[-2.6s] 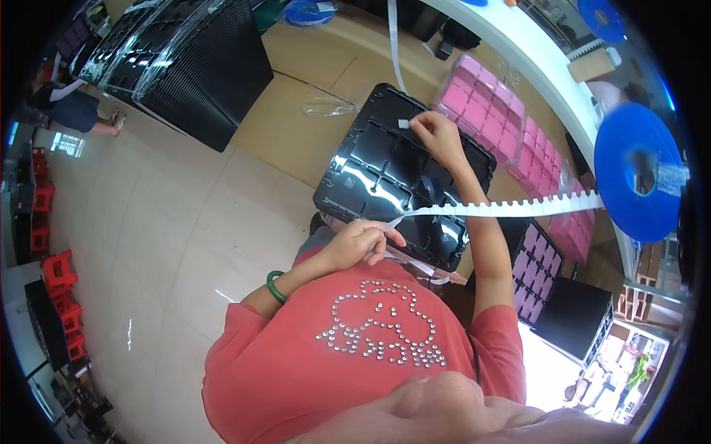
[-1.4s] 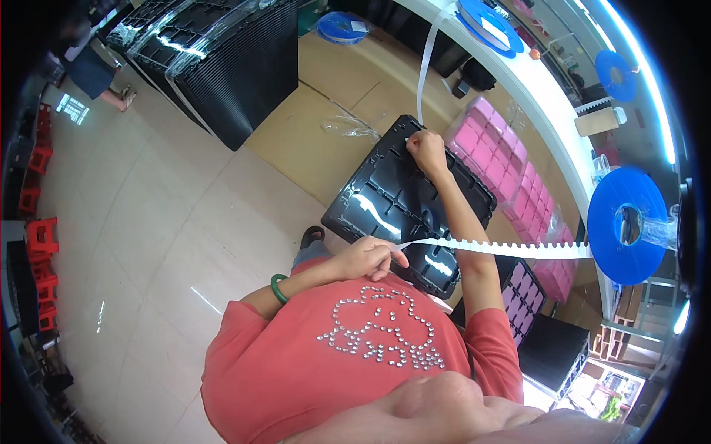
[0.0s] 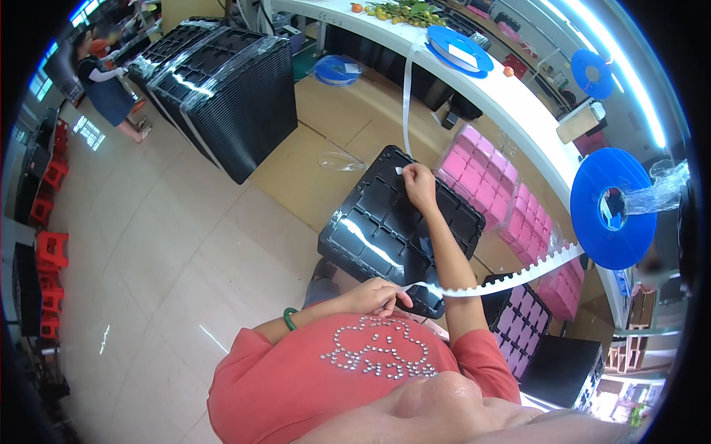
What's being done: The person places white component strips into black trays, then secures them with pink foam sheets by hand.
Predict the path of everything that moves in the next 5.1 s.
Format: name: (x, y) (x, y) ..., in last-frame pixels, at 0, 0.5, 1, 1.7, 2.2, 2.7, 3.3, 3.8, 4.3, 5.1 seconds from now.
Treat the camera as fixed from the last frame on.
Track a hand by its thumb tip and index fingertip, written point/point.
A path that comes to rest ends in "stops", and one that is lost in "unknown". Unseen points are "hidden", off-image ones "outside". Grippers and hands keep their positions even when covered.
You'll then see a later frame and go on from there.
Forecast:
white notched tape strip: (500, 284) (518, 293) (526, 279) stops
pink foam sheet: (482, 172) (482, 172) (482, 172) (482, 172) (482, 172) (485, 176) (482, 183) (432, 226) (424, 236) (423, 236)
left hand: (394, 293)/(408, 306) (454, 351)/(461, 341) (410, 308)/(418, 303) (450, 237)/(453, 237) (464, 245)/(465, 246) (473, 186)/(479, 171) (460, 180)/(466, 177) (377, 230)/(387, 225) (362, 244)/(375, 235) (361, 243)/(376, 229)
right hand: (405, 174)/(408, 174) (493, 364)/(495, 364) (491, 213)/(492, 209) (485, 204)/(486, 203) (486, 207)/(486, 208) (494, 198)/(496, 192) (497, 232)/(501, 222) (445, 296)/(448, 282) (439, 311)/(443, 297) (457, 303)/(457, 290)

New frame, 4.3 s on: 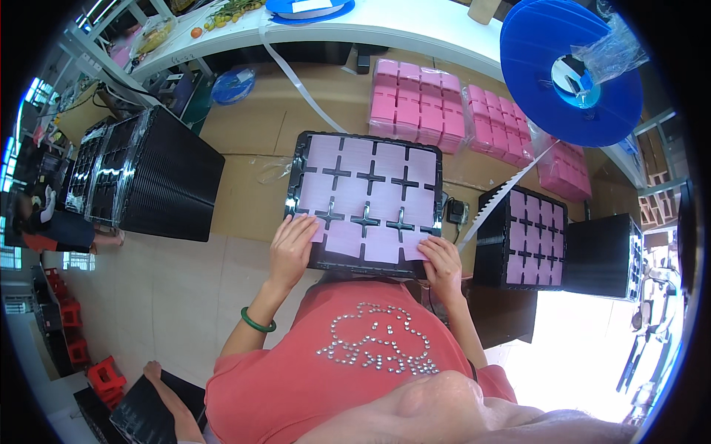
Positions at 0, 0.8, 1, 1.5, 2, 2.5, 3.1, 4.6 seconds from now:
black plastic tray: (364, 203) (364, 203) (364, 203) (364, 203) (367, 205) (410, 218) (536, 261) (528, 236)
pink foam sheet: (368, 198) (365, 199) (364, 201) (364, 201) (368, 206) (412, 220) (538, 263) (529, 235)
left hand: (309, 240)/(316, 225) (307, 241)/(315, 218) (317, 183)/(327, 161) (306, 258)/(316, 232) (294, 212)/(293, 202) (304, 242)/(295, 218) (496, 263)/(493, 257) (470, 272)/(464, 259)
right hand: (426, 262)/(422, 248) (439, 249)/(432, 234) (417, 184)/(420, 170) (407, 266)/(417, 238) (437, 226)/(444, 218) (485, 276)/(488, 259) (575, 280)/(569, 284) (466, 239)/(469, 231)

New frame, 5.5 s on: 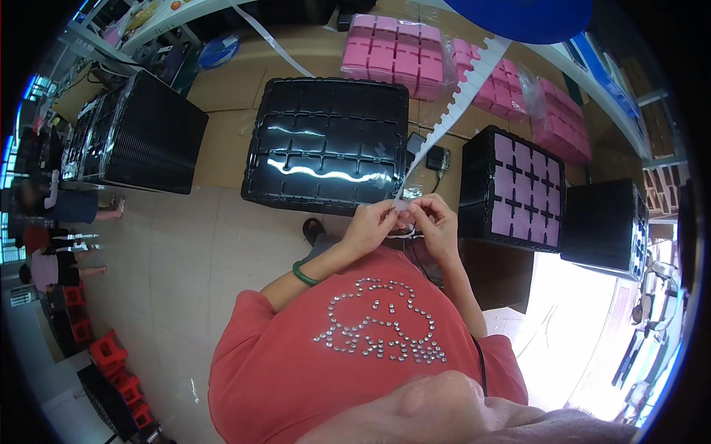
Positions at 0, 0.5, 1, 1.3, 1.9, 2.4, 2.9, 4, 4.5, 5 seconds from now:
white notched tape strip: (450, 114) (472, 142) (454, 143) (450, 143) (441, 130) (372, 114) (321, 133) (363, 129) (418, 124) (419, 121)
left hand: (398, 211)/(404, 207) (397, 257)/(409, 258) (385, 252)/(398, 253) (381, 253)/(394, 255) (369, 237)/(385, 240) (321, 233)/(339, 234) (294, 233)/(314, 231) (311, 231)/(331, 229) (341, 234)/(359, 237) (343, 219)/(360, 219)
right hand: (414, 208)/(413, 207) (378, 174)/(383, 172) (379, 177)/(378, 174) (376, 178)/(379, 177) (402, 226)/(403, 222) (334, 163)/(337, 162) (258, 157)/(260, 155) (267, 163)/(270, 161) (369, 211)/(368, 205) (396, 130)/(399, 130)

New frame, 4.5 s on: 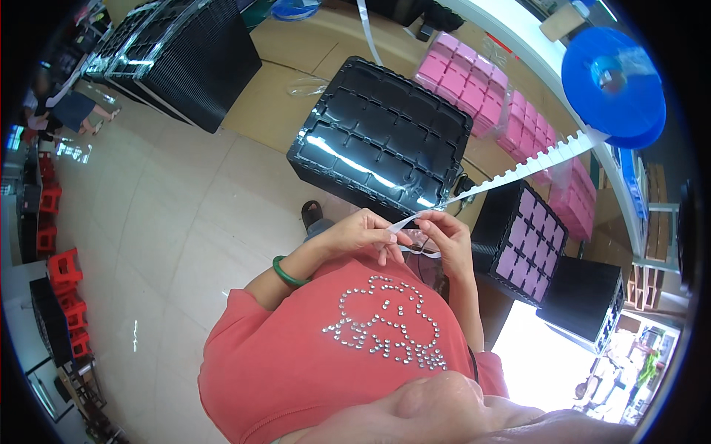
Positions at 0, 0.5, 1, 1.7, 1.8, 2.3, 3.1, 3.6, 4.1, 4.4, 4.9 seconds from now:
white notched tape strip: (505, 178) (503, 177) (509, 186) (509, 185) (511, 186) (508, 175) (496, 161) (481, 115) (482, 139) (483, 155) (485, 157)
left hand: (395, 239)/(406, 246) (399, 226)/(409, 231) (403, 205)/(413, 217) (403, 206)/(412, 218) (403, 211)/(413, 223) (397, 231)/(409, 238) (371, 201)/(388, 205) (348, 166)/(364, 172) unknown
right hand: (421, 227)/(420, 221) (460, 164)/(460, 164) (456, 130)/(459, 131) (456, 131)/(458, 132) (456, 128)/(458, 130) (466, 162)/(470, 169) (411, 182)/(408, 176) (405, 121)/(405, 122) (366, 80)/(370, 79) stops

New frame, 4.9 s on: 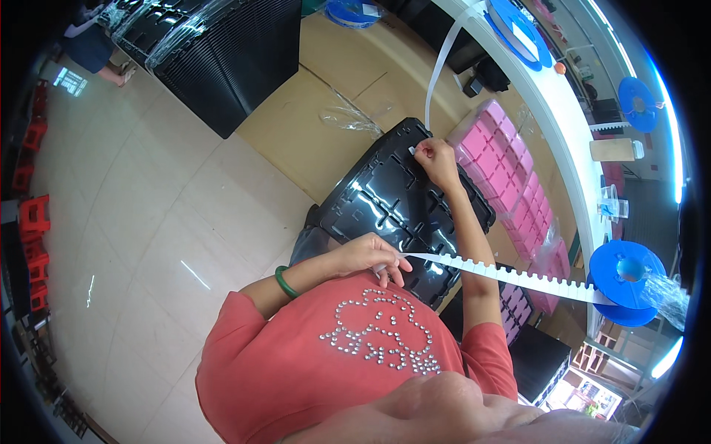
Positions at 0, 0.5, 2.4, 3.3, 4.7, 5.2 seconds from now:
white notched tape strip: (502, 274) (524, 293) stops
pink foam sheet: (495, 151) (495, 151) (497, 173) (426, 224) (424, 230) (429, 233)
left hand: (396, 263)/(405, 272) (454, 326)/(456, 326) (499, 171)/(503, 168) (373, 228)/(384, 223) (376, 230)/(390, 213) (389, 197)/(402, 175)
right hand: (419, 154)/(421, 151) (493, 320)/(491, 324) (509, 189)/(522, 182) (440, 304)/(444, 294) (450, 290)/(459, 281) (461, 266)/(475, 255)

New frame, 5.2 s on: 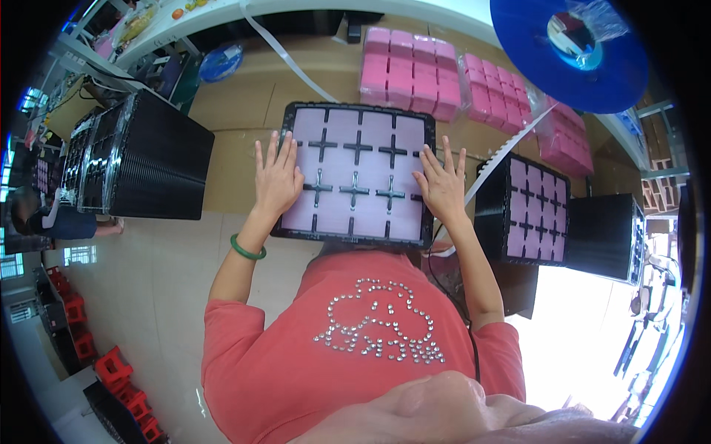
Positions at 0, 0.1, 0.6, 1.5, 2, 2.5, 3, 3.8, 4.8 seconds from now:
white notched tape strip: (500, 155) (500, 155) (500, 155) (500, 155) (500, 155) (500, 155) (500, 143) (525, 193) (481, 209)
black plastic tray: (355, 172) (355, 172) (355, 172) (498, 241) (529, 223) (527, 218) (535, 212) stops
pink foam sheet: (357, 172) (357, 172) (357, 172) (498, 241) (530, 224) (528, 219) (536, 211) stops
left hand: (298, 173)/(294, 148) (300, 208)/(299, 182) (285, 228)/(279, 205) (408, 261)/(409, 235) (496, 228)/(491, 210) (500, 232)/(497, 205) (475, 183)/(463, 170) (439, 262)/(436, 279) (423, 282)/(410, 298)
right hand: (413, 178)/(423, 158) (405, 215)/(412, 191) (420, 231)/(426, 213) (548, 303)/(550, 286) (570, 245)/(566, 247) (562, 231)/(566, 233) (531, 218)/(531, 208) (441, 217)/(440, 217) (411, 219)/(412, 217)

